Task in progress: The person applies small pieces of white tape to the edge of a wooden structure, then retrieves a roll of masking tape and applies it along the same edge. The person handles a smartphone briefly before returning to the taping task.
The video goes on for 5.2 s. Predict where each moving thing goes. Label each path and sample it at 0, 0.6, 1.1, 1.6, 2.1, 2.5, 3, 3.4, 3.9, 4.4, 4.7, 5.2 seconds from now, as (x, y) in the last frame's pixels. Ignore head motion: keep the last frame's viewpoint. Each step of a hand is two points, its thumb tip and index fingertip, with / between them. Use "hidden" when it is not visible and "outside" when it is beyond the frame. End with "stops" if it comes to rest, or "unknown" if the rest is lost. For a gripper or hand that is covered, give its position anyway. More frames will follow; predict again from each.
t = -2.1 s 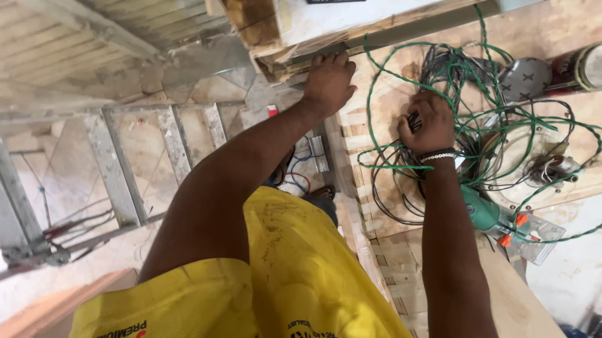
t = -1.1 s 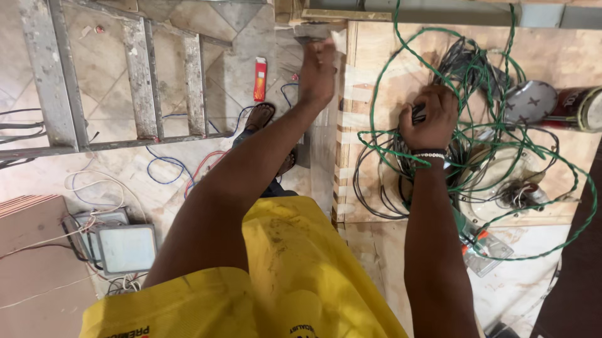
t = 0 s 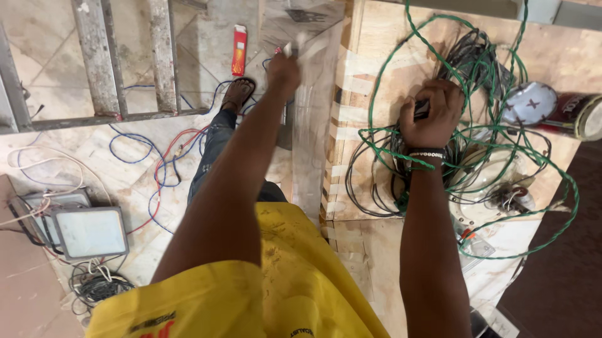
crumpled white masking tape: (290, 48) (331, 110) (424, 77) (413, 56) (409, 54) (412, 57) (377, 24) (301, 62) (327, 62) (285, 125) (266, 136) (363, 73)
left hand: (297, 60)/(287, 59) (341, 124)/(319, 119) (426, 89)/(412, 87) (405, 71)/(422, 47) (405, 60)/(413, 49) (407, 55)/(421, 41) (387, 31)/(382, 23) (294, 42)/(291, 38) (350, 57)/(342, 79) (284, 121)/(271, 118) (270, 144)/(266, 127) (380, 72)/(369, 64)
right hand: (412, 99)/(420, 100) (404, 104)/(420, 101) (402, 113)/(431, 86) (406, 112)/(422, 91) stops

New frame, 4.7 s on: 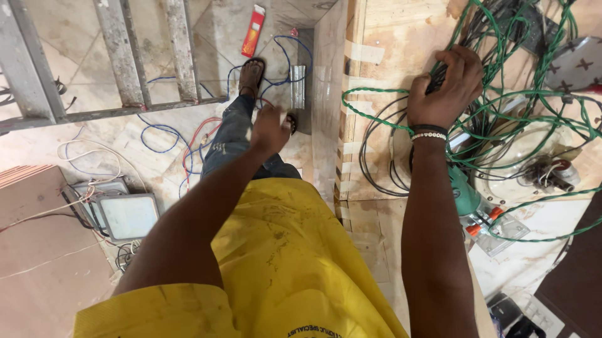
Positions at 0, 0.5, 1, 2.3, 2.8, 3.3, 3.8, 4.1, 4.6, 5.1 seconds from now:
crumpled white masking tape: (280, 118) (371, 39) (388, 50) (317, 26) (328, 36) (324, 58) (358, 46) (339, 48) (318, 50) (283, 46)
left hand: (285, 126)/(280, 110) (389, 35)/(378, 29) (380, 49)/(385, 44) (370, 52)/(374, 41) (329, 29)/(331, 43) (326, 56)/(331, 68) (371, 53)/(349, 25) (356, 42)/(349, 50) (334, 40)/(334, 52) (280, 35)/(266, 22)

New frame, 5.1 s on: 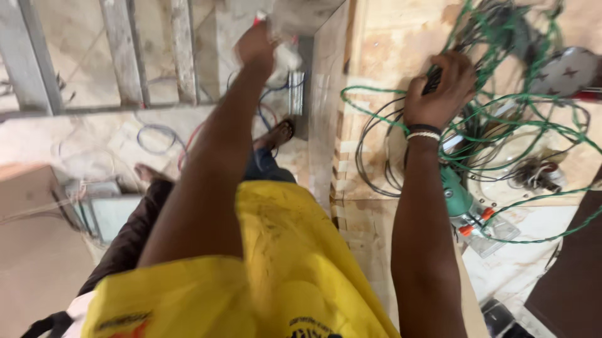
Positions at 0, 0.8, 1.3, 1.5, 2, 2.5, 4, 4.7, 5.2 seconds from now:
crumpled white masking tape: (282, 52) (298, 140) (332, 117) (346, 109) (378, 87) (375, 86) (286, 112) (311, 57) (365, 88)
left hand: (279, 41)/(266, 29) (348, 93)/(342, 102) (391, 77)/(386, 63) (368, 95)/(386, 70) (364, 98)/(381, 81) (371, 94)/(375, 81) (285, 121)/(289, 113) (364, 95)/(373, 77) (360, 90)/(366, 78)
right hand: (424, 81)/(433, 61) (413, 71)/(423, 52) (404, 89)/(459, 52) (424, 87)/(467, 53) (423, 83)/(467, 51) (423, 81)/(468, 51) (430, 89)/(471, 61) (424, 86)/(466, 54) (423, 82)/(466, 53)

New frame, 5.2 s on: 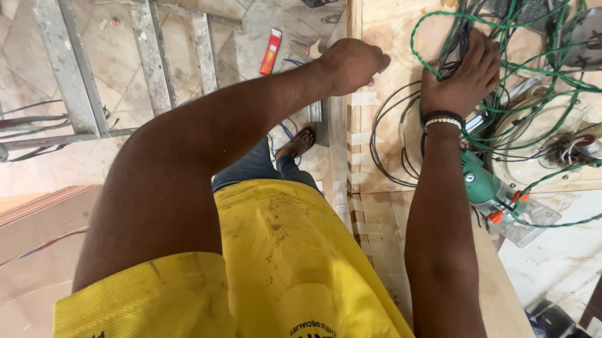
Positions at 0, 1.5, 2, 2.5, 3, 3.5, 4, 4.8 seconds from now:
crumpled white masking tape: (374, 77) (336, 77) (336, 80) (316, 85) (318, 89) (287, 99) (369, 70) (327, 77)
tangle of green and black wires: (484, 66) (495, 71) (488, 76) (481, 83) (488, 83) (491, 76) (490, 70) (485, 77)
left hand: (369, 79)/(374, 67) (353, 79)/(340, 79) (349, 80)/(336, 82) (326, 89)/(319, 84) (318, 94)/(314, 87) (295, 96)/(295, 94) (358, 65)/(361, 61) (333, 75)/(332, 79)
right hand: (433, 65)/(476, 29) (439, 67)/(480, 30) (439, 63)/(487, 35) (436, 61)/(480, 31) (436, 57)/(482, 31) (437, 65)/(486, 34) (439, 71)/(484, 33) (437, 65)/(482, 36)

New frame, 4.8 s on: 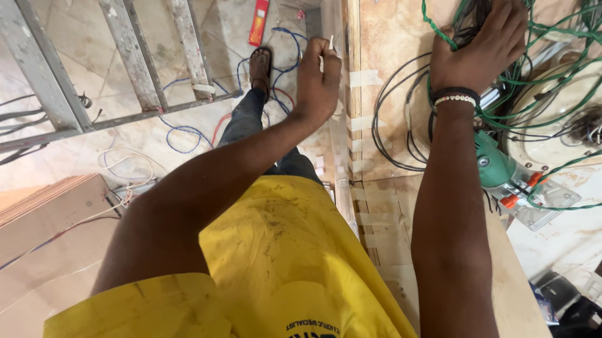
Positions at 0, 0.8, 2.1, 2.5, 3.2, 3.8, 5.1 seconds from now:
crumpled white masking tape: (325, 58) (323, 82) (374, 85) (314, 62) (331, 86) (313, 92) (318, 199)
tangle of green and black wires: (503, 45) (507, 40) (508, 38) (503, 50) (471, 74) (445, 95) (445, 95)
left hand: (331, 55)/(330, 60) (337, 80)/(329, 72) (366, 84)/(371, 74) (368, 89)/(372, 73) (330, 101)/(333, 83) (304, 99)/(315, 88) (328, 224)/(342, 199)
right hand: (450, 36)/outside (448, 39)/outside (449, 41)/outside (449, 51)/(502, 9) unknown

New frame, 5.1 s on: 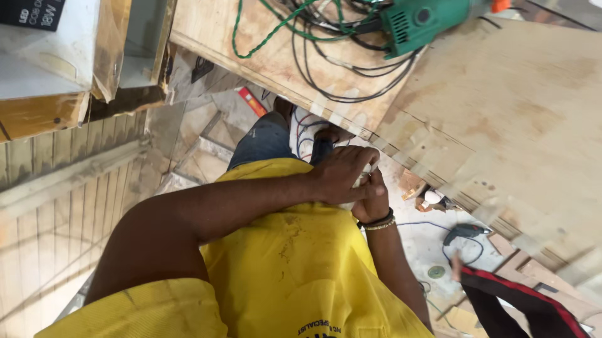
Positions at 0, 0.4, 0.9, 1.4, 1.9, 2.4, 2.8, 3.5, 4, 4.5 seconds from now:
crumpled white masking tape: (363, 176) (332, 179) (303, 141) (304, 140) (306, 142) (307, 137) (318, 159) (405, 239) (407, 237) hidden
left hand: (377, 188)/(373, 159) (311, 111)/(307, 115) (298, 106)/(302, 106) (296, 108)/(299, 107) (297, 114)/(300, 109) (300, 111)/(297, 108) (301, 112)/(298, 111) (449, 216)/(435, 212) (430, 247)/(417, 240) (397, 265)/(393, 263)
right hand: (375, 163)/(357, 155) (344, 155)/(328, 161) (316, 114)/(304, 116) (316, 116)/(305, 119) (317, 118)/(307, 123) (315, 115)/(309, 118) (325, 120)/(314, 132) (386, 229)/(429, 207) (407, 279)/(438, 258) (395, 277)/(403, 251)

